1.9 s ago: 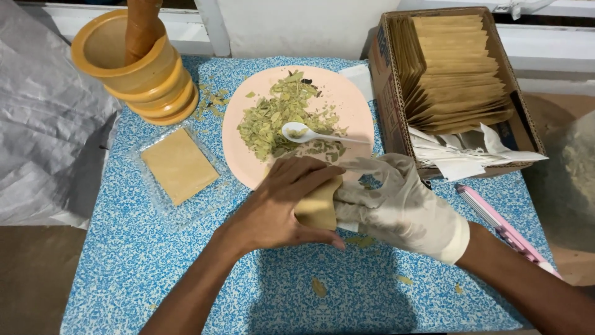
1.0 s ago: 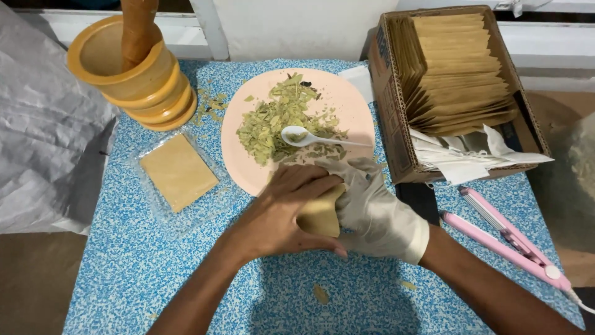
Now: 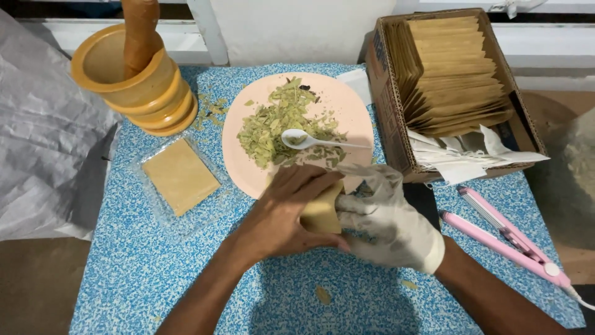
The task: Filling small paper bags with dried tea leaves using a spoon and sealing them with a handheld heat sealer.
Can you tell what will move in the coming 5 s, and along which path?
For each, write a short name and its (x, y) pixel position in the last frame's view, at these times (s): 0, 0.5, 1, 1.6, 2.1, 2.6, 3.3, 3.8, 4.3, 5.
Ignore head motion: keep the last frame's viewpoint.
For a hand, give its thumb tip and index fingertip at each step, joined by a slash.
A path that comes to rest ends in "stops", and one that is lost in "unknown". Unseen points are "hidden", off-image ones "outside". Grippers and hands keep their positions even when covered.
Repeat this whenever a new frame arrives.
pink handheld heat sealer: (507, 243) (507, 243) (507, 243) (507, 243) (507, 243) (507, 243) (507, 243) (507, 243) (507, 243) (475, 249)
left hand: (345, 253)/(339, 180) (341, 245)/(333, 172) (347, 249)/(338, 177) (348, 254)/(344, 183) (343, 244)/(328, 167) (344, 243)/(332, 163) (318, 185)/(317, 188) (312, 183)/(317, 187) (309, 177)/(311, 174) (309, 177)/(312, 173)
right hand: (341, 241)/(338, 217) (348, 196)/(349, 184) (347, 224)/(339, 209) (352, 235)/(350, 236) (365, 201)/(349, 189) (326, 221)/(319, 206) (332, 201)/(332, 206) (333, 204)/(334, 211) (436, 232)/(438, 214) (456, 277)/(453, 216)

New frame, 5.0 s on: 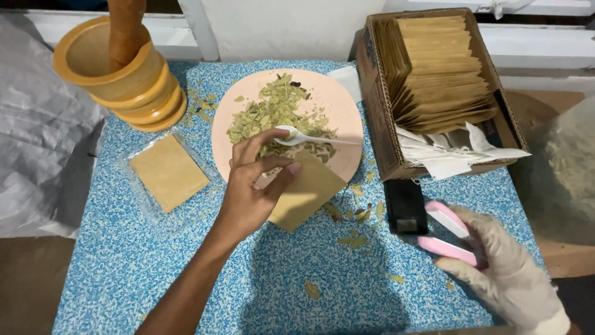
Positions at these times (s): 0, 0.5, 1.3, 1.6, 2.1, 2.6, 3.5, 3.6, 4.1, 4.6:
brown paper pouch: (305, 191) (304, 194) (315, 197) (316, 197) (315, 199) (320, 194) (329, 180) stops
pink handheld heat sealer: (460, 240) (359, 167) (349, 177) (349, 176) (346, 177) (352, 175) (368, 162) stops
left hand: (299, 170)/(302, 166) (298, 170)/(304, 167) (310, 178)/(317, 169) (310, 176)/(317, 170) (310, 177)/(315, 176) (310, 177)/(310, 173) (318, 184)/(312, 184) stops
right hand: (443, 269)/(440, 209) (339, 188)/(340, 137) (332, 190)/(329, 160) (353, 175)/(335, 159) (324, 190)/(341, 177) (327, 184)/(342, 184) (346, 166)/(353, 168) (347, 168)/(355, 169) (350, 167)/(359, 167) (352, 167)/(364, 168)

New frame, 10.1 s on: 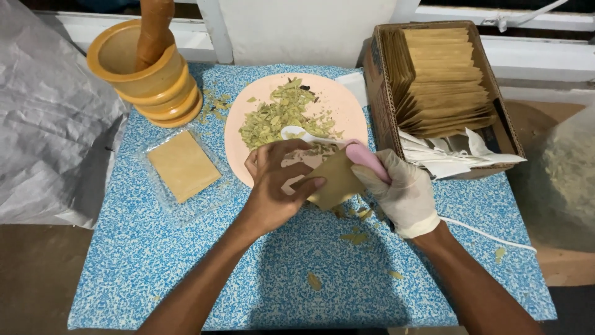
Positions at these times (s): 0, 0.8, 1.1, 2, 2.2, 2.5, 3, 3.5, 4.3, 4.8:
brown paper pouch: (335, 180) (334, 180) (334, 181) (326, 187) (327, 185) (326, 190) (326, 190) (326, 192) (325, 188) (331, 180)
pink handheld heat sealer: (370, 165) (371, 165) (371, 165) (361, 170) (361, 170) (359, 175) (358, 173) (358, 174) (363, 171) (428, 218)
left hand: (320, 180)/(307, 181) (322, 180)/(307, 184) (323, 180)/(309, 183) (329, 184)/(327, 182) (327, 182)/(325, 183) (331, 184)/(326, 183) (331, 184)/(325, 182) (328, 179)/(324, 183) (325, 178)/(320, 180) (319, 175)/(317, 171)
right hand: (353, 167)/(363, 167) (353, 167)/(364, 166) (356, 167)/(365, 166) (340, 173)/(354, 177) (338, 176)/(353, 179) (335, 181)/(350, 186) (333, 183)/(347, 187) (337, 181)/(350, 187) (336, 183)/(351, 168) (403, 243)/(410, 186)

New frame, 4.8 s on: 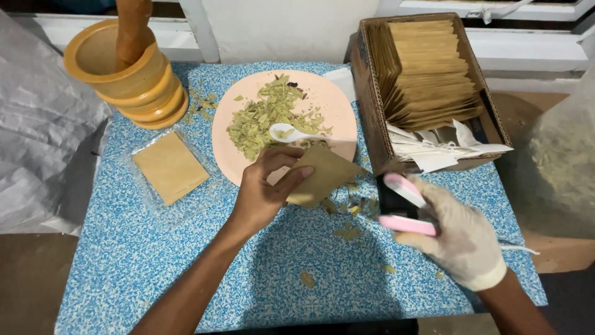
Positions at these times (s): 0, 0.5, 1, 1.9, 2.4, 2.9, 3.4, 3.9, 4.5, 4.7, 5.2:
brown paper pouch: (320, 176) (319, 175) (324, 175) (441, 97) (499, 68) (489, 81) (476, 96) (449, 112) (427, 121) (420, 125) (420, 123)
pink handheld heat sealer: (418, 211) (453, 210) (475, 222) stops
left hand: (307, 172)/(305, 168) (305, 170)/(305, 166) (314, 172)/(314, 167) (430, 95)/(428, 91) (449, 120)/(421, 86) (421, 119)/(424, 99) (403, 106)/(426, 78) (413, 108)/(424, 73) (415, 114)/(426, 67) (414, 114)/(430, 67) (418, 120)/(432, 78)
right hand: (394, 237)/(399, 180) (429, 225)/(458, 183) (442, 212)/(472, 174) (429, 110)/(435, 88) (514, 66)/(527, 58) (508, 84)/(516, 75) (500, 100)/(510, 83) (471, 110)/(469, 101) (436, 124)/(447, 120) (445, 117)/(447, 127) (441, 121)/(443, 127)

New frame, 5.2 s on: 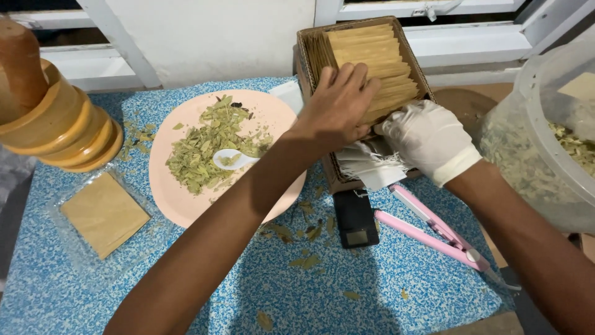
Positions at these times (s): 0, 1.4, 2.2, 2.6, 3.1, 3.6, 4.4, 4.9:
empty white tea bag: hidden (426, 120) (274, 176) (276, 208) (280, 207) (273, 218) (274, 208) (265, 208)
left hand: (370, 128)/(376, 85) (370, 132)/(379, 101) (278, 190)/(271, 186) (276, 218)/(268, 210) (273, 220)/(269, 214) (269, 216)/(261, 214) (270, 208)/(263, 209) (277, 211)/(264, 208)
right hand: (393, 127)/(397, 132) (426, 97)/(443, 125) (270, 188)/(271, 172) (295, 200)/(282, 196) (278, 206)/(279, 209) (271, 215)/(279, 219) (272, 213)/(280, 217) (276, 213)/(282, 216)

